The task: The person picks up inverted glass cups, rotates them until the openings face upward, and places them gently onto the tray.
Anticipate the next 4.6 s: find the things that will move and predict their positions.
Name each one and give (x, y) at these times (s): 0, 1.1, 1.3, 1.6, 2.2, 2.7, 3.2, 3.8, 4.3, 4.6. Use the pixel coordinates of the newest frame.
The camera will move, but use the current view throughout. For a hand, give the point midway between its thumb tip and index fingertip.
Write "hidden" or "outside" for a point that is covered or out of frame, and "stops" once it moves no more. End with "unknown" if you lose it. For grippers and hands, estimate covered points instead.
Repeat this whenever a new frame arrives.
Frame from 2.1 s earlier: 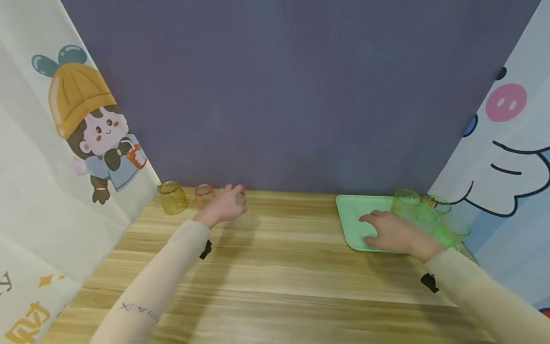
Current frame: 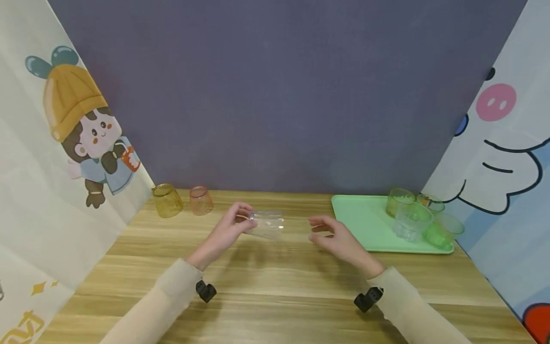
clear smooth glass cup: (266, 224) (279, 226) (280, 226) (282, 226) (284, 225) (289, 225) (292, 226) (304, 228) (309, 228) (314, 227)
left hand: (256, 217) (269, 220) (270, 220) (271, 220) (272, 220) (276, 221) (277, 221) (264, 217) (251, 207) (247, 200)
right hand: (312, 229) (302, 226) (299, 225) (298, 223) (299, 223) (304, 223) (307, 223) (316, 224) (319, 223) (322, 222)

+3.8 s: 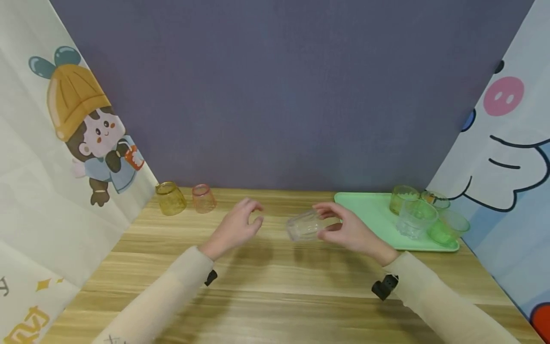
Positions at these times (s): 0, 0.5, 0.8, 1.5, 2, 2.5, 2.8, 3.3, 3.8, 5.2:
clear smooth glass cup: (305, 226) (310, 226) (315, 224) (331, 214) (339, 214) (346, 213) (347, 212) (352, 211) (354, 208) (368, 198)
left hand: (265, 215) (252, 204) (248, 197) (242, 185) (231, 184) (226, 183) (221, 185) (217, 186) (215, 189) (214, 193)
right hand: (317, 221) (320, 221) (323, 219) (336, 208) (341, 209) (347, 210) (349, 209) (353, 208) (356, 206) (369, 190)

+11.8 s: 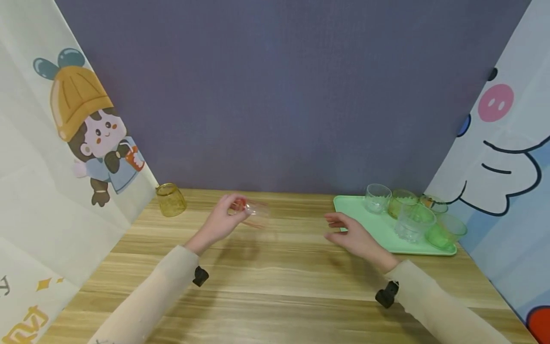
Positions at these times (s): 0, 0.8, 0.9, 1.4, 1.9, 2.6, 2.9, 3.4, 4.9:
pink glass cup: (253, 213) (265, 217) (268, 219) (274, 220) (279, 223) (287, 226) (288, 227) (288, 226) (317, 227)
left hand: (250, 208) (259, 210) (261, 210) (267, 212) (272, 215) (278, 219) (279, 219) (279, 218) (247, 203)
right hand: (328, 225) (321, 225) (320, 225) (314, 224) (309, 221) (305, 222) (303, 223) (303, 222) (323, 222)

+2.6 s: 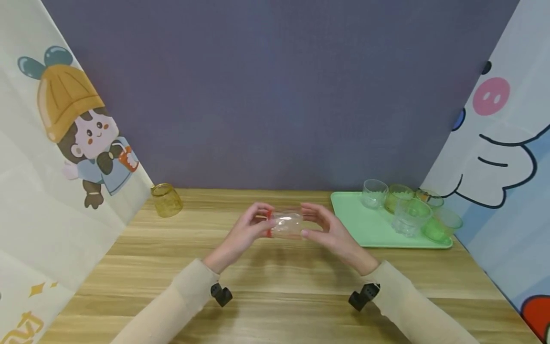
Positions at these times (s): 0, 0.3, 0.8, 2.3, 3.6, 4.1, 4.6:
pink glass cup: (286, 225) (287, 225) (286, 224) (316, 225) (345, 217) (351, 214) (357, 211)
left hand: (277, 217) (278, 218) (278, 217) (245, 202) (196, 190) (185, 187) (178, 185)
right hand: (304, 219) (302, 220) (302, 219) (321, 219) (345, 214) (353, 211) (359, 208)

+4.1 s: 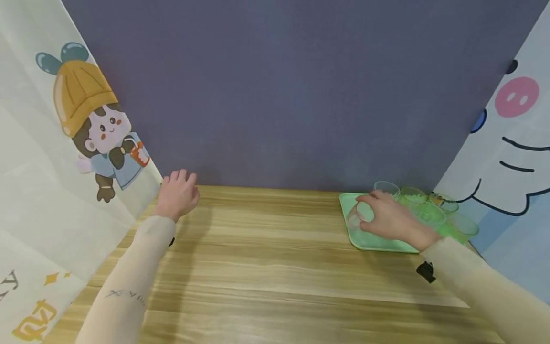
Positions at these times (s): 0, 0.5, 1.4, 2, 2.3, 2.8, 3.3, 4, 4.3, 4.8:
pink glass cup: (360, 216) (366, 213) (379, 211) (383, 211) (384, 209) (384, 209) (385, 210) stops
amber glass cup: hidden hidden hidden hidden hidden (188, 205) (185, 205) (179, 209) (179, 211) (179, 215)
left hand: (193, 184) (187, 182) (184, 184) (185, 187) (184, 187) (184, 188) (184, 189) (182, 192) (183, 194) (186, 197)
right hand: (362, 213) (369, 210) (380, 206) (384, 204) (385, 203) (386, 203) (386, 204) (385, 203) (387, 205) (387, 209)

